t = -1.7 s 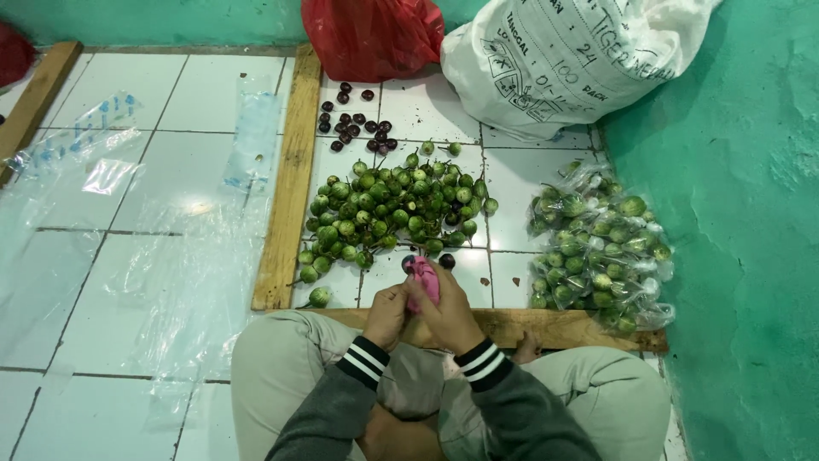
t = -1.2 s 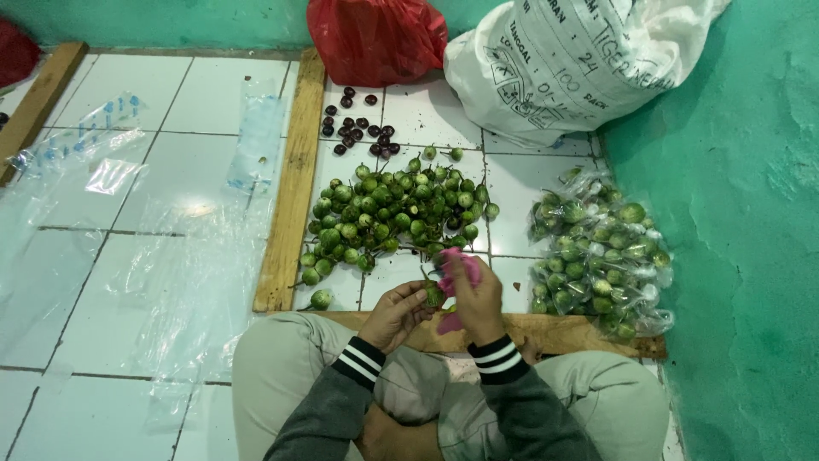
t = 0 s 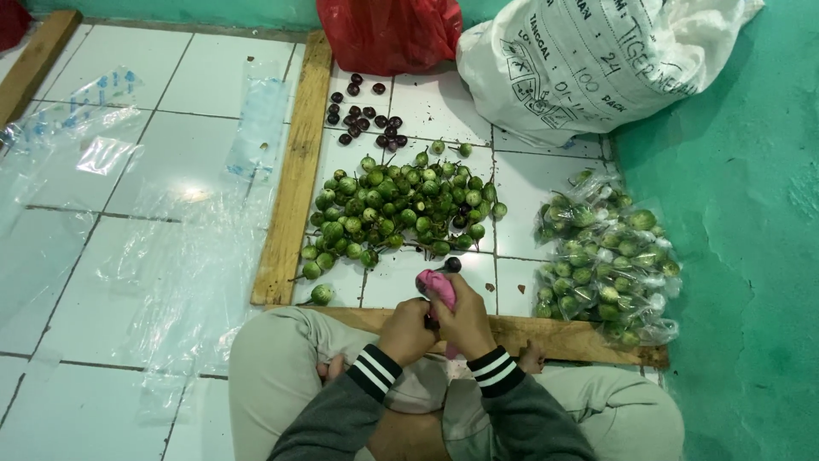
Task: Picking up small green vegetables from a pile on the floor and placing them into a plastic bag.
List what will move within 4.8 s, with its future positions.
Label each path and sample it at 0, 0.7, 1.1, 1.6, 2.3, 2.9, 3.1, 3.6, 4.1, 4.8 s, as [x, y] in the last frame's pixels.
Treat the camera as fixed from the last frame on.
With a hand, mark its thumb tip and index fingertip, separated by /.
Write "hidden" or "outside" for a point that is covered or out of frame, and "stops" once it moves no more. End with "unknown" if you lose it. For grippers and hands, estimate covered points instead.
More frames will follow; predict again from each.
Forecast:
pink cloth: [438, 291] [427, 283] [450, 287] [440, 284] [454, 282] [457, 282] [466, 278] [499, 276] [507, 271] [488, 257]
small round striped green eggplant: hidden hidden hidden [422, 285] [415, 319] [419, 323] [421, 325] [414, 323] [420, 334] [420, 334]
left hand: [435, 331]/[430, 328] [422, 292]/[426, 286] [440, 314]/[432, 273] [419, 284]/[422, 273] [423, 326]/[413, 323] [420, 334]/[412, 330] [421, 333]/[410, 329] [425, 328]/[409, 323] [417, 290]/[402, 283] [385, 221]/[375, 209]
right hand: [424, 293]/[432, 280] [428, 298]/[430, 268] [419, 296]/[444, 270] [412, 306]/[442, 261] [441, 288]/[450, 265] [442, 287]/[455, 265] [452, 282]/[465, 261] [503, 256]/[503, 252] [529, 234]/[516, 242] [505, 226]/[493, 242]

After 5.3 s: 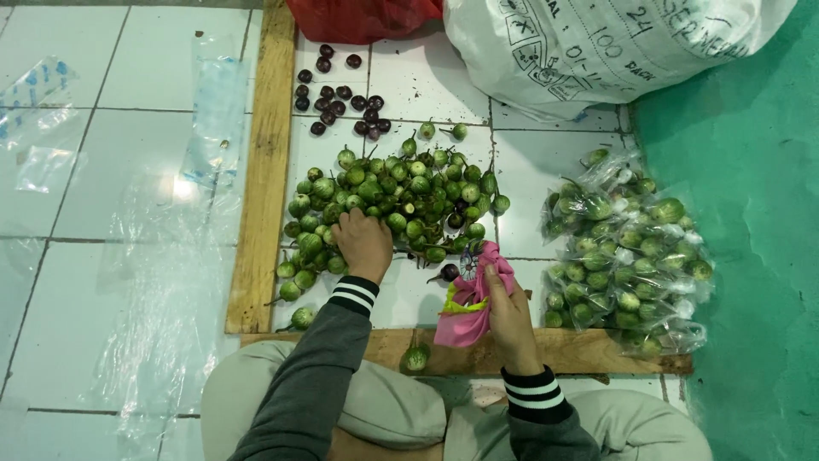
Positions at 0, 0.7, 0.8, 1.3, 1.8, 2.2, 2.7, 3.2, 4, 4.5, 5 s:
pink cloth: [475, 297] [477, 294] [477, 294] [466, 308] [446, 319] [465, 317] [451, 318] [462, 309] [470, 309] [457, 307] [449, 308]
small round green eggplant: hidden [437, 273] [445, 282] [432, 291] [419, 299] hidden hidden hidden hidden hidden hidden
left hand: [381, 219]/[375, 233] [436, 274]/[442, 266] [448, 297]/[457, 295] [437, 311]/[446, 315] [414, 287]/[418, 292] [451, 321]/[447, 301] [435, 307]/[440, 288] [443, 307]/[444, 295] [447, 308]/[444, 287] [451, 324]/[442, 294] [429, 296]/[433, 291]
right hand: [478, 263]/[466, 261] [488, 279]/[484, 264] [448, 298]/[465, 258] [462, 312]/[458, 309] [436, 320]/[435, 303] [448, 316]/[441, 316] [452, 299]/[439, 290] [454, 304]/[449, 305] [458, 307]/[454, 299] [431, 315]/[451, 305] [442, 314]/[452, 273]

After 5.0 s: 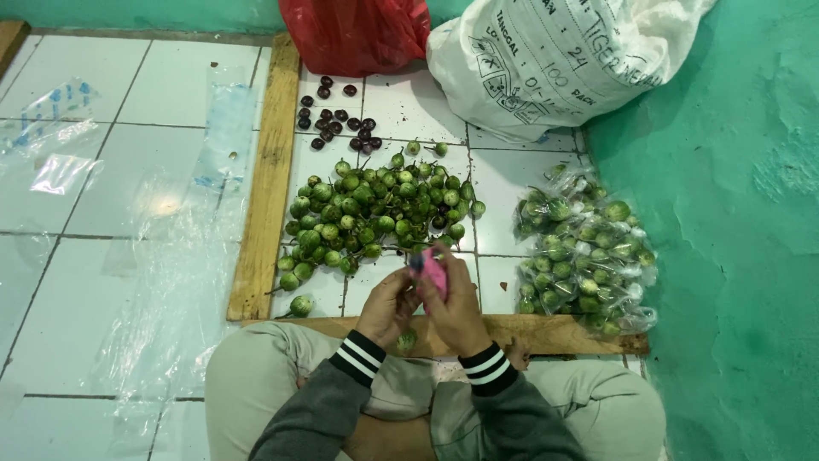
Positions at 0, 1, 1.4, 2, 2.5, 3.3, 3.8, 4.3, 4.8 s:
pink cloth: [431, 271] [435, 275] [481, 268] [506, 270] [510, 269] [485, 269] [465, 264] stops
small round green eggplant: hidden hidden [427, 312] [424, 328] stops
left hand: [414, 274]/[418, 270] [421, 277]/[425, 282] [435, 314]/[423, 286] [431, 335]/[423, 323] [434, 337]/[425, 306] [394, 275]/[384, 264] [349, 233]/[335, 227] [385, 234]/[383, 212] [402, 234]/[404, 218]
right hand: [425, 273]/[434, 244] [423, 275]/[429, 271] [470, 253]/[470, 262] [504, 249]/[501, 256] [504, 248]/[501, 258] [479, 251]/[480, 256] [455, 247]/[458, 253] [475, 239]/[461, 247] [487, 243]/[474, 238]

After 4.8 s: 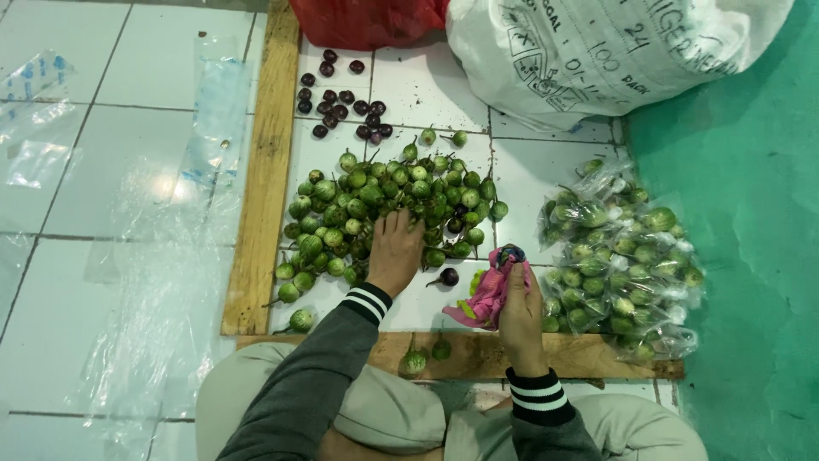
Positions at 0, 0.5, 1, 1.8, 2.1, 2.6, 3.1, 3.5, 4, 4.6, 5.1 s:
pink cloth: [491, 287] [492, 288] [467, 300] [468, 297] [471, 300] [455, 302] [474, 298] [448, 306] [476, 304] [454, 322] [486, 307]
small round green eggplant: hidden [410, 228] [441, 277] [444, 293] hidden hidden hidden hidden [453, 305] [457, 301] [461, 298]
left hand: [417, 243]/[419, 226] [416, 243]/[420, 237] [435, 271]/[440, 269] [447, 288]/[450, 290] [449, 292]/[451, 297] [439, 287]/[443, 290] [459, 309]/[458, 291] [448, 305]/[446, 290] [462, 321]/[462, 270] [446, 288]/[455, 281] [457, 302]/[462, 290]
right hand: [518, 271]/[502, 260] [514, 264]/[488, 262] [463, 292]/[470, 256] [471, 292]/[466, 265] [455, 291]/[460, 298] [443, 304]/[446, 278] [463, 288]/[471, 282] [436, 318]/[448, 271] [455, 295]/[459, 306] [441, 311]/[471, 256] [491, 284]/[495, 268]

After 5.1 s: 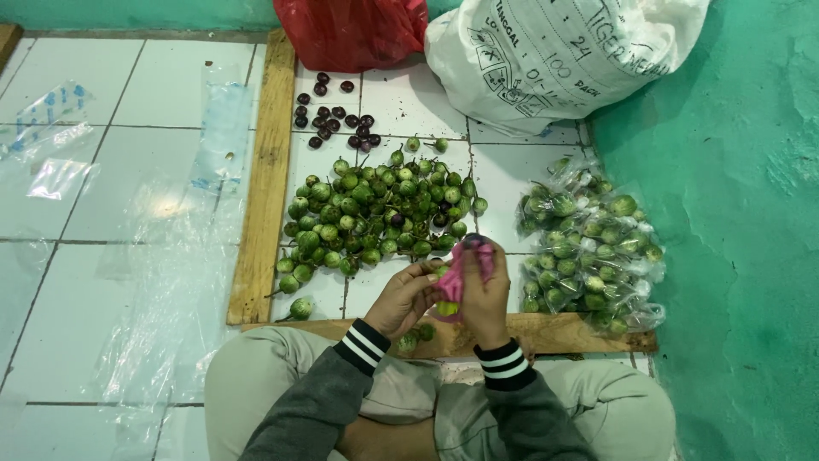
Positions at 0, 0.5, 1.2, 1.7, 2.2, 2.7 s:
pink cloth: [461, 273] [462, 272] [459, 274] [453, 272] [460, 288] [456, 316]
small round green eggplant: [442, 273] [443, 277] [443, 271] [438, 269] [419, 301] hidden
left hand: [438, 276]/[443, 267] [446, 281]/[450, 265] [441, 272]/[444, 257] [437, 274]/[439, 262] [427, 307]/[420, 295] [405, 354]/[385, 331]
right hand: [463, 251]/[467, 239] [454, 257]/[449, 261] [451, 253]/[441, 262] [453, 262]/[450, 251] [451, 278]/[457, 265] [445, 325]/[459, 310]

